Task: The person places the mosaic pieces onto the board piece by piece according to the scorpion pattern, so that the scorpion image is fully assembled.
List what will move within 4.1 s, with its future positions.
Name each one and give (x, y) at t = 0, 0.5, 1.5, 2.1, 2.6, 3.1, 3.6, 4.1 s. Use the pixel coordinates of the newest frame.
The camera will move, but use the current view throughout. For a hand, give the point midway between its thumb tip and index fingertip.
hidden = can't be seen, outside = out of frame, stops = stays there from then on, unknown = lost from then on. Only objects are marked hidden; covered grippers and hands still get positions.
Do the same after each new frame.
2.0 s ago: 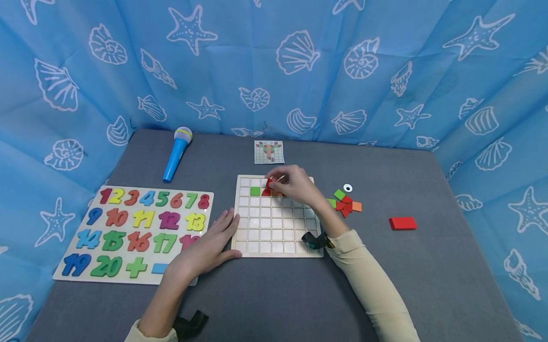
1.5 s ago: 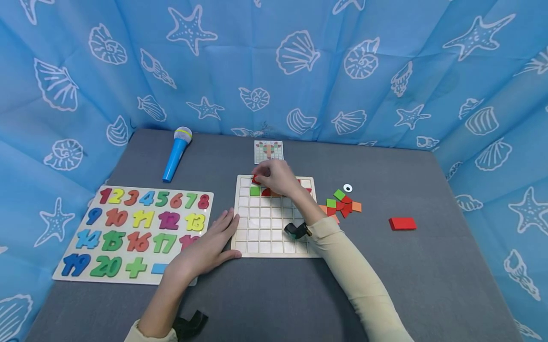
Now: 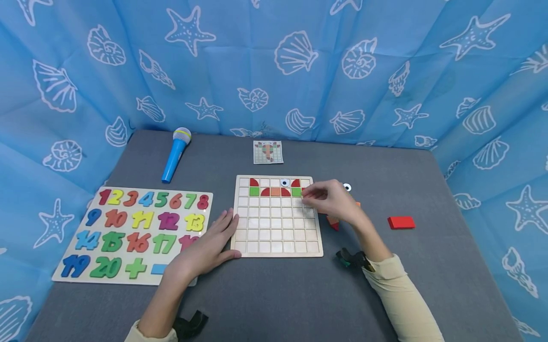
red quarter-circle tile: (339, 205) (339, 205) (333, 203) (292, 200) (257, 191) (245, 190) stops
right hand: (308, 199) (341, 206) (336, 203) (297, 200) (263, 193) (249, 193) (246, 192) (258, 191)

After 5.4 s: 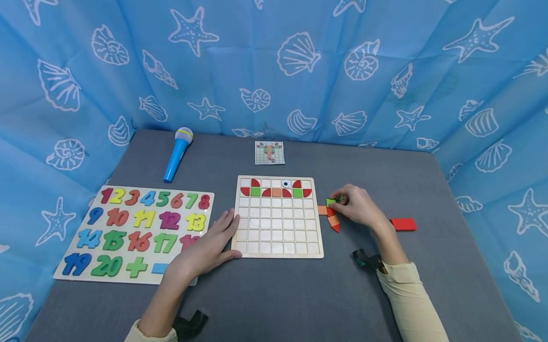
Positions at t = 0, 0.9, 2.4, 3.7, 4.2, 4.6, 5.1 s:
green square tile: (331, 202) (310, 202) (266, 202) stops
green square tile: (339, 195) (339, 195) (339, 195) (339, 195) (337, 195) (331, 198) (302, 200)
right hand: (335, 204) (316, 201) (275, 203) (345, 196) (343, 197) (338, 197) (310, 200)

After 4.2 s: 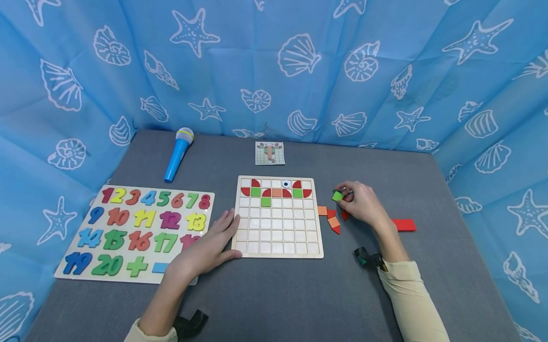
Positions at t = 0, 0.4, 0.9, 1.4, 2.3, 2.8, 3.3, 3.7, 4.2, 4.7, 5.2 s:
green square tile: (337, 196) (331, 198) (302, 201) (289, 202) stops
round white eye tile: (348, 188) (348, 188) (348, 188) (348, 188) (348, 188) (347, 188) (348, 189) (338, 189) (310, 188) (278, 185) (265, 183)
right hand: (343, 197) (338, 197) (310, 200) (296, 203) (306, 201) (346, 188) (352, 190) (343, 190) (315, 188) (281, 186) (269, 184)

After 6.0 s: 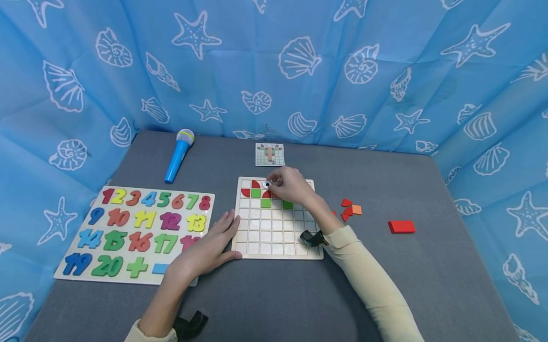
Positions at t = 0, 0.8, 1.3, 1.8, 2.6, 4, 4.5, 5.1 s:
red quarter-circle tile: hidden hidden hidden (331, 213) (321, 209) (287, 214) stops
right hand: (273, 185) (322, 208) (329, 213) (336, 215) (324, 209) (302, 211) (335, 206) (349, 201)

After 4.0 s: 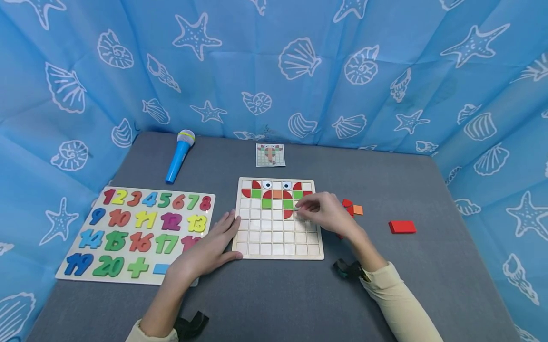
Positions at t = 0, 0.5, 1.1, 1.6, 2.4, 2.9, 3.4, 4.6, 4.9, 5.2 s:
red quarter-circle tile: (347, 203) (347, 202) (347, 201) (339, 200) (291, 210) (270, 215) stops
right hand: (302, 212) (336, 207) (349, 202) (344, 201) (299, 213) (275, 220) (274, 217) (296, 211) (314, 210) (328, 211)

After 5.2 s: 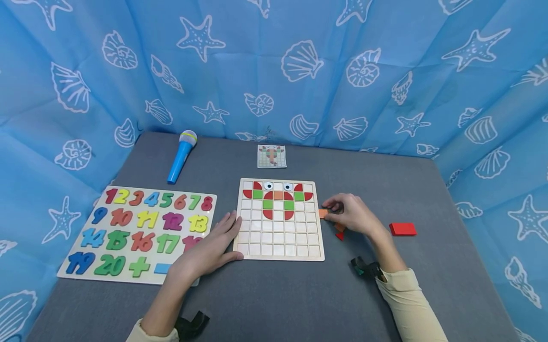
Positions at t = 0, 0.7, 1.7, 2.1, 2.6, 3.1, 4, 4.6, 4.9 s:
orange square tile: (324, 213) (324, 207) (282, 204) stops
orange square tile: (340, 227) (340, 227) (340, 227) (340, 227) hidden hidden (336, 220) (301, 215) (285, 216)
right hand: (329, 213) (328, 208) (288, 206) (284, 207) (293, 208) (331, 217) (340, 218) (308, 216) (292, 218)

